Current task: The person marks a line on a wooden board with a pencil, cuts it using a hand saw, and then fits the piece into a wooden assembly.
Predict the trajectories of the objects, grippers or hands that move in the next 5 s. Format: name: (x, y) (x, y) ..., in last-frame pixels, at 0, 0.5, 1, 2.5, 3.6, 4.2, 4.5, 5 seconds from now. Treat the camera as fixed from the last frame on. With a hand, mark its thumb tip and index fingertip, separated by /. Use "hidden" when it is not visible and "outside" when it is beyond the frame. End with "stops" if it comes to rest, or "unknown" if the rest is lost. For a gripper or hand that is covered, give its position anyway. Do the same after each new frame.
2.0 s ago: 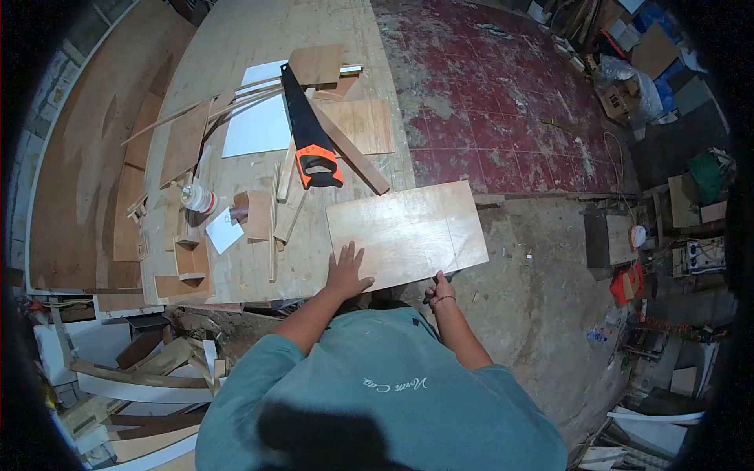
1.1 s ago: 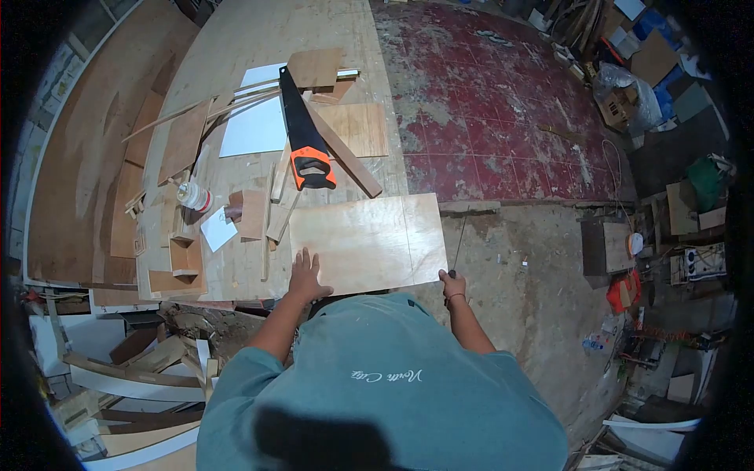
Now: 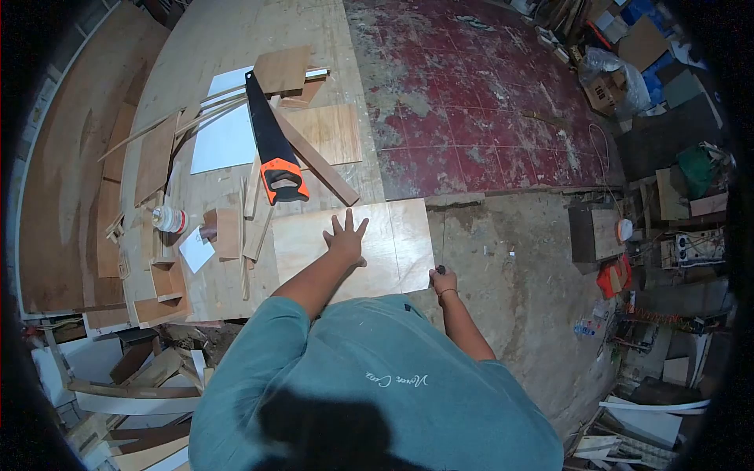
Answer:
thin black-handled small saw: (442, 260) (427, 240) (395, 227) (409, 232) (393, 227) (392, 227) (388, 211) (408, 240)
left hand: (364, 267)/(365, 220) (372, 261)/(379, 212) (372, 260)/(379, 211) (393, 258)/(398, 219) (382, 237)/(383, 201) (382, 238)/(384, 201) (382, 238)/(384, 201) (385, 245)/(379, 208)
right hand: (430, 271)/(433, 269) (422, 255)/(428, 242) (398, 249)/(401, 228) (406, 257)/(417, 237) (395, 258)/(398, 237) (390, 247)/(393, 229) (386, 223)/(389, 208) (406, 272)/(413, 250)

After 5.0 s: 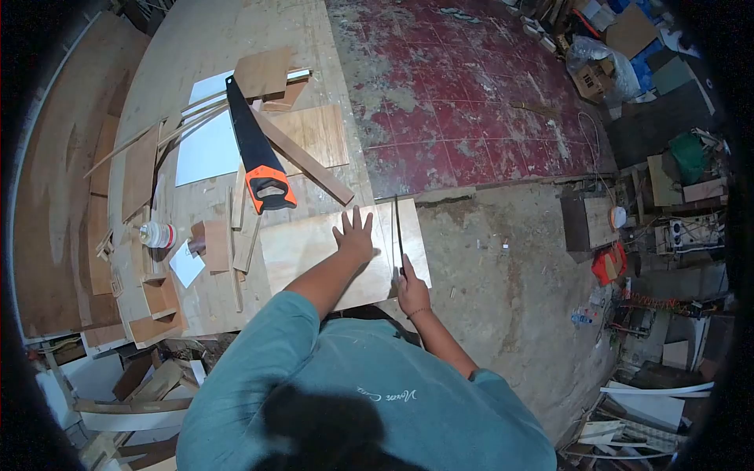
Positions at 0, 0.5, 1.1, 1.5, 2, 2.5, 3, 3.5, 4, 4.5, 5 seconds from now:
thin black-handled small saw: (401, 244) (385, 227) (385, 231) (382, 220) (379, 215) (380, 210) (401, 278) (401, 249) (271, 240) (257, 241) (257, 241)
left hand: (377, 250)/(369, 212) (369, 270)/(370, 217) (370, 268)/(370, 215) (370, 267)/(370, 214) (369, 267)/(370, 215) (369, 266)/(369, 215) (370, 268)/(369, 214) (363, 271)/(351, 228) (273, 265)/(279, 264) (210, 262)/(214, 258) (218, 298)/(222, 294)
right hand: (400, 277)/(406, 254) (389, 259)/(391, 238) (389, 261)/(391, 238) (384, 243)/(387, 223) (377, 241)/(385, 217) (380, 227)/(384, 211) (405, 307)/(406, 282) (402, 287)/(407, 270) (276, 274)/(270, 263) (266, 217)/(258, 202) (245, 198)/(249, 190)

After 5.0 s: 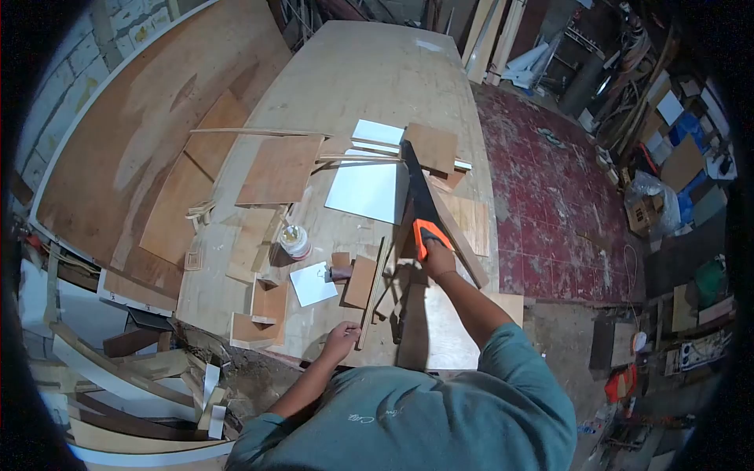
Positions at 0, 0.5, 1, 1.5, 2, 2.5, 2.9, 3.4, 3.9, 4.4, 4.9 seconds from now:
orange-handled hand saw: (423, 204) (483, 232) (539, 323) (524, 321) (520, 322) (521, 320) (530, 328) (521, 326) (525, 333) (523, 315) (522, 325)
left hand: (358, 330)/(358, 328) (435, 338)/(430, 328) (475, 354)/(489, 314) (474, 356)/(489, 314) (466, 352)/(487, 314) (481, 358)/(493, 315) (479, 357)/(493, 315) (479, 357)/(493, 315) (481, 357)/(494, 315) (479, 355)/(491, 312) (479, 354)/(489, 311)
right hand: (422, 254)/(427, 249) (499, 292)/(499, 288) (531, 373)/(531, 372) (523, 365)/(523, 365) (518, 366)/(528, 352) (519, 364)/(530, 342) (529, 373)/(536, 354) (520, 374)/(525, 357) (524, 377)/(531, 357) (528, 356)/(530, 337) (524, 372)/(527, 355)

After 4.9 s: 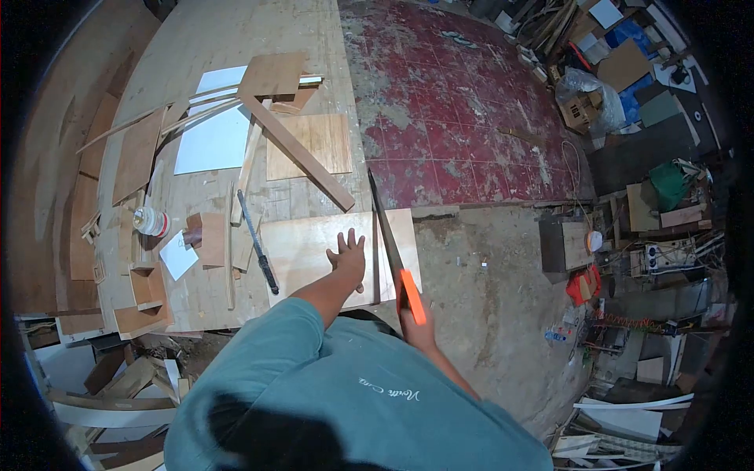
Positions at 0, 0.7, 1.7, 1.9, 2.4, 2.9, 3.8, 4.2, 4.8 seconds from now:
orange-handled hand saw: (392, 250) (381, 212) (390, 227) (415, 256) (413, 265) (416, 265) (403, 273) (390, 235) (386, 219)
left hand: (358, 290)/(361, 236) (362, 288)/(360, 234) (362, 286)/(359, 231) (359, 288)/(360, 231) (373, 279)/(361, 234) (378, 239)/(369, 204) (374, 267)/(370, 212) (368, 265)/(367, 212) (369, 264)/(367, 212)
right hand: (406, 311)/(408, 288) (388, 249)/(391, 226) (400, 279)/(401, 264) (424, 332)/(425, 322) (424, 329)/(426, 328) (426, 331)/(427, 322) (411, 334)/(417, 305) (397, 281)/(402, 255) (395, 257)/(396, 240)

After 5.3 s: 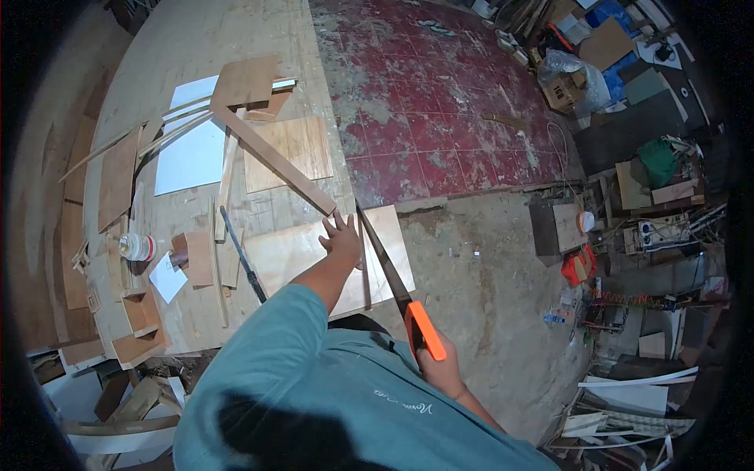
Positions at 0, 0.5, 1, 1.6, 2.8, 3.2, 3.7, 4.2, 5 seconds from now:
orange-handled hand saw: (397, 284) (383, 243) (361, 205) (363, 207) (378, 226) (407, 234) (411, 251) (402, 254) (395, 266)
left hand: (360, 267)/(349, 214) (360, 266)/(348, 214) (356, 253)/(349, 212) (354, 248)/(348, 210) (368, 256)/(359, 223) (355, 258)/(340, 209) (369, 283)/(375, 240) (360, 271)/(345, 238) (367, 269)/(349, 231)
right hand: (417, 344)/(415, 316) (402, 281)/(398, 275) (368, 230)/(368, 216) (373, 223)/(370, 221) (389, 258)/(386, 256) (423, 313)/(422, 301) (425, 316)/(424, 310) (424, 316)/(423, 315) (416, 325)/(417, 320)

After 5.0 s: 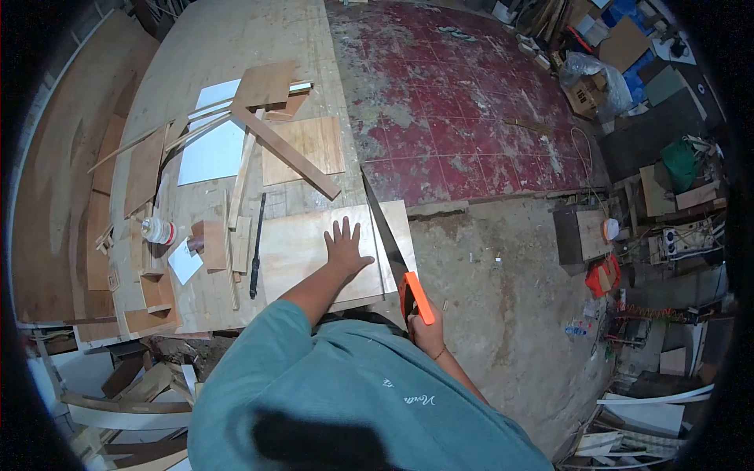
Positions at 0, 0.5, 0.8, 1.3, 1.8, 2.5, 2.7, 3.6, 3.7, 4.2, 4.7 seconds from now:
orange-handled hand saw: (395, 254) (389, 253) (385, 252) (382, 266) (387, 268) (366, 206) (367, 207) (382, 248) (379, 248) (388, 261) (372, 213)
right hand: (413, 316)/(414, 311) (407, 315)/(404, 291) (400, 317)/(401, 290) (397, 326)/(399, 302) (418, 333)/(414, 327) (372, 236)/(374, 219) (375, 241)/(377, 221) (397, 301)/(398, 277) (391, 300)/(394, 274) (405, 318)/(408, 284) (388, 235)/(386, 238)

